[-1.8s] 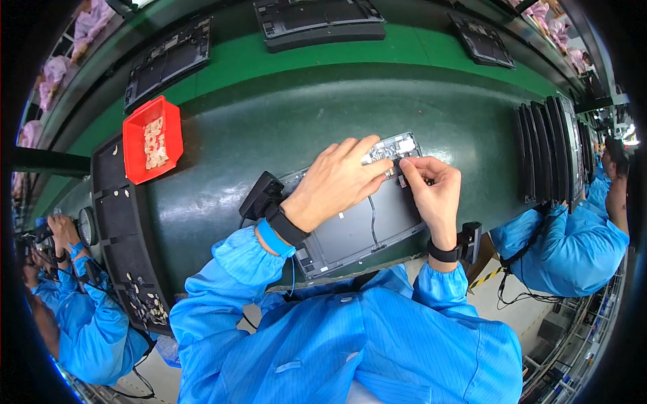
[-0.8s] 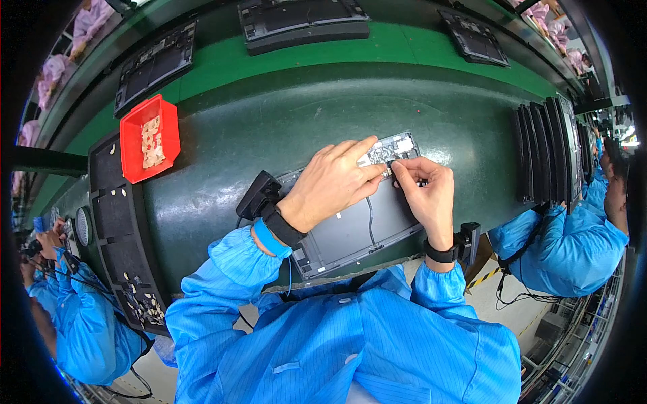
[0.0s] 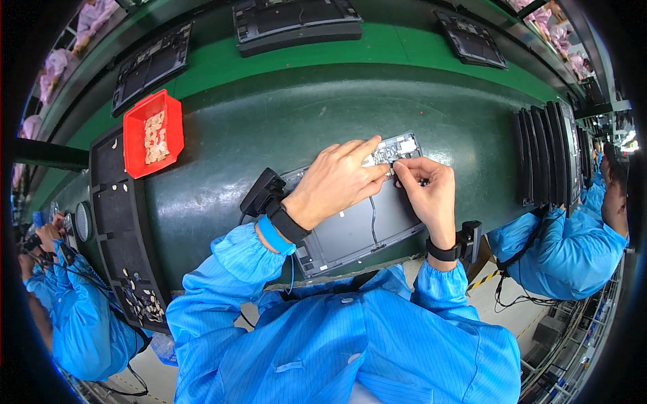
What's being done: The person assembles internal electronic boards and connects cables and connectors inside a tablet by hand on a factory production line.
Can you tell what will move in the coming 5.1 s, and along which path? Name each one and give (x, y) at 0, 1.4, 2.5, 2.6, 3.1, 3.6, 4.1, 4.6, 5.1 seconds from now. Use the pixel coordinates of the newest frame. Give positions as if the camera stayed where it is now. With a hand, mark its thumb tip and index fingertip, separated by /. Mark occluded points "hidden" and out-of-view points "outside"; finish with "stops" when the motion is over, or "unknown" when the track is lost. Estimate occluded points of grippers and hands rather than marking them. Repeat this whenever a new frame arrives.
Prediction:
open tablet chassis on foam pad: (354, 210) (354, 210) (354, 210) (354, 210) (354, 210) (354, 210) (353, 192) (360, 195) (365, 187)
small module with black flex cable: (396, 170) (416, 175) hidden hidden hidden hidden hidden hidden hidden
left hand: (378, 181)/(383, 168) (396, 178)/(405, 163) (404, 187)/(407, 179) (409, 187)/(413, 180) (409, 189)/(412, 181) (411, 188)/(413, 180) (414, 232)/(412, 174) (412, 225)/(409, 173) (408, 205)/(397, 145)
right hand: (399, 165)/(398, 165) (427, 168)/(426, 160) (436, 153)/(427, 152) (441, 155)/(432, 153) (442, 154)/(432, 153) (441, 156)/(431, 155) (423, 170)/(423, 169) (427, 166)/(435, 171) (436, 155)/(422, 161)

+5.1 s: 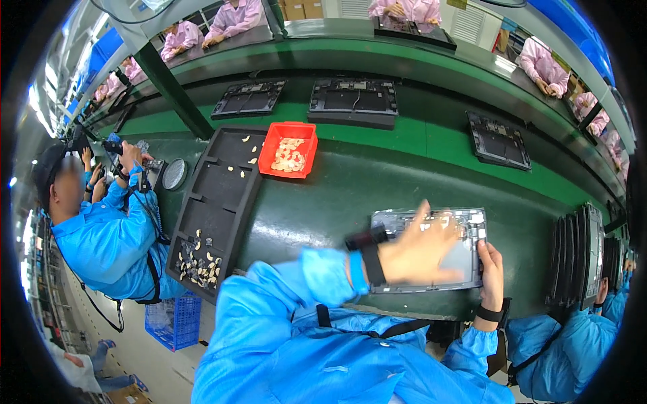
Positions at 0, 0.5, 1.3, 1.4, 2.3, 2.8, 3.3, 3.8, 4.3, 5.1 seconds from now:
open tablet chassis on foam pad: (427, 249) (456, 222) (385, 124) (375, 113) stops
open tablet chassis on foam pad: (353, 101) (340, 100) (359, 122) (384, 182) (418, 232) stops
small module with black flex cable: hidden hidden hidden hidden (198, 236) (334, 241) (347, 243) (347, 221) stops
left hand: (453, 269)/(456, 225) (333, 110)/(298, 99) (314, 128)/(320, 131) (338, 187)/(332, 184) (197, 228)/(195, 224) (324, 232)/(322, 224) (338, 232)/(346, 232) (335, 221)/(337, 204) (338, 222)/(337, 214) (338, 224)/(341, 207)
right hand: (482, 242)/(471, 247) (498, 247)/(490, 242) (448, 128)/(430, 132) (466, 165)/(442, 164) (483, 218)/(488, 204) (337, 247)/(331, 233) (355, 247)/(346, 242) (355, 225)/(349, 211) (352, 230)/(346, 218) (355, 225)/(350, 214)

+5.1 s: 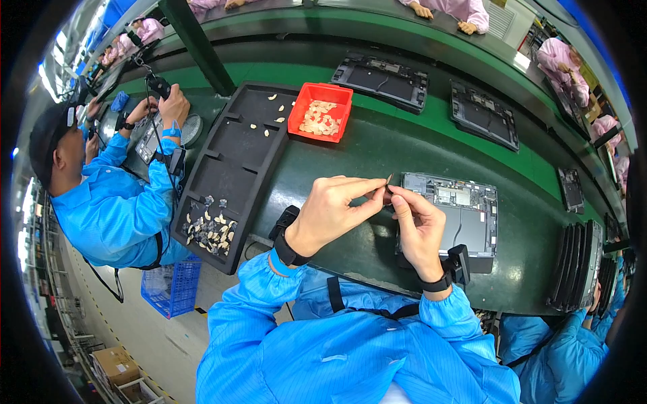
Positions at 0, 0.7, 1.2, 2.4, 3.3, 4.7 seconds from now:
small module with black flex cable: (388, 191) (381, 180) (385, 202) (446, 225) (483, 215) (476, 213)
left hand: (378, 195)/(384, 178) (334, 131)/(330, 118) (377, 203)/(380, 194) (439, 232)/(437, 226) (450, 142)/(457, 139) (459, 212)/(473, 207)
right hand: (394, 200)/(389, 187) (391, 189)/(384, 173) (384, 206)/(377, 198) (453, 222)/(451, 210) (486, 212)/(485, 213) (480, 209)/(478, 212)

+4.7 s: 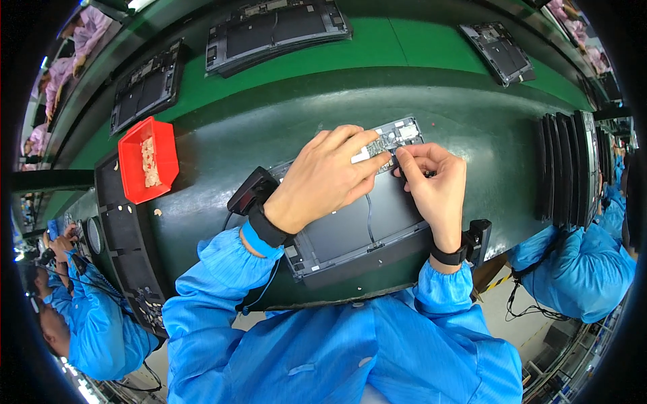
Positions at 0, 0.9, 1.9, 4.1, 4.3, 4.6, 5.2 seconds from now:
left hand: (367, 175)/(385, 158) (369, 176)/(384, 160) (371, 177)/(383, 162) (421, 181)/(427, 169) (423, 181)/(428, 171) (426, 185)/(429, 174) (432, 233)/(424, 170)
right hand: (402, 153)/(402, 154) (400, 154)/(401, 156) (400, 153)/(400, 154) (457, 145)/(452, 136) (456, 146)/(452, 136) (451, 148)/(445, 140) (435, 158)/(441, 162)

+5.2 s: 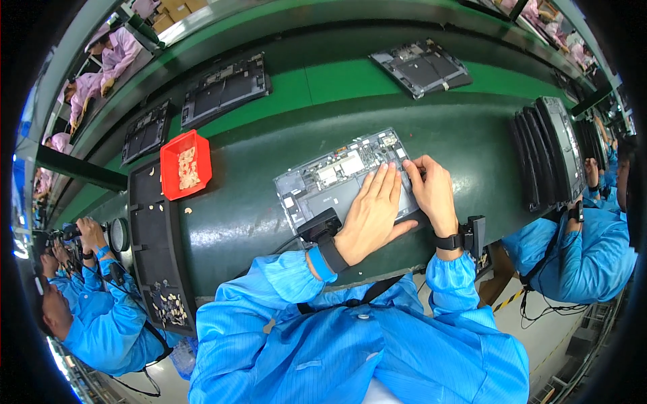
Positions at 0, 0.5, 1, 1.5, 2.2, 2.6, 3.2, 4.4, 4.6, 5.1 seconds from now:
open tablet chassis on foam pad: (346, 188) (347, 198) (338, 122) (245, 87) stops
open tablet chassis on foam pad: (225, 90) (225, 90) (225, 90) (225, 90) (216, 84) (356, 81) (331, 159) (318, 192) stops
small module with black flex cable: hidden hidden hidden hidden hidden hidden hidden (309, 170) (312, 179) (325, 182)
left hand: (413, 223)/(396, 172) (415, 217)/(404, 171) (358, 177)/(352, 136) (372, 181)/(369, 183) (373, 189)/(373, 174) (271, 253)/(281, 250) (166, 285)/(163, 273) (304, 177)/(298, 162) (302, 169)/(300, 153) (276, 170)/(282, 163)
right hand: (405, 163)/(413, 168) (414, 162)/(422, 168) (414, 97)/(400, 104) (282, 54)/(294, 55) (227, 64)/(233, 64) (421, 93)/(412, 83) (385, 139)/(378, 125) (314, 174)/(304, 157) (313, 175)/(302, 160) (332, 177)/(319, 173)

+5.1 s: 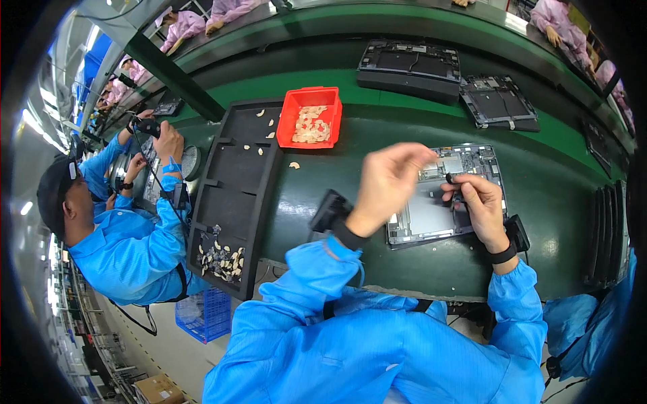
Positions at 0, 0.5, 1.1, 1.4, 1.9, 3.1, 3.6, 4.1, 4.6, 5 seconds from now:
small module with black flex cable: (452, 187) (445, 173) (433, 184) (446, 174) (444, 169) (501, 168) (517, 175) stops
left hand: (421, 155)/(426, 152) (413, 175)/(415, 166) (422, 163)/(425, 159) (306, 113)/(300, 99) (337, 112)/(337, 119) (400, 155)/(399, 144) (405, 147)/(399, 141) (409, 145)/(403, 139) (399, 144)/(394, 142) (382, 137)/(381, 130)
right hand: (461, 185)/(449, 176) (448, 179)/(436, 167) (443, 194)/(431, 186) (447, 188)/(436, 178) (446, 183)/(436, 169) (509, 158)/(505, 153) (529, 155)/(526, 150) stops

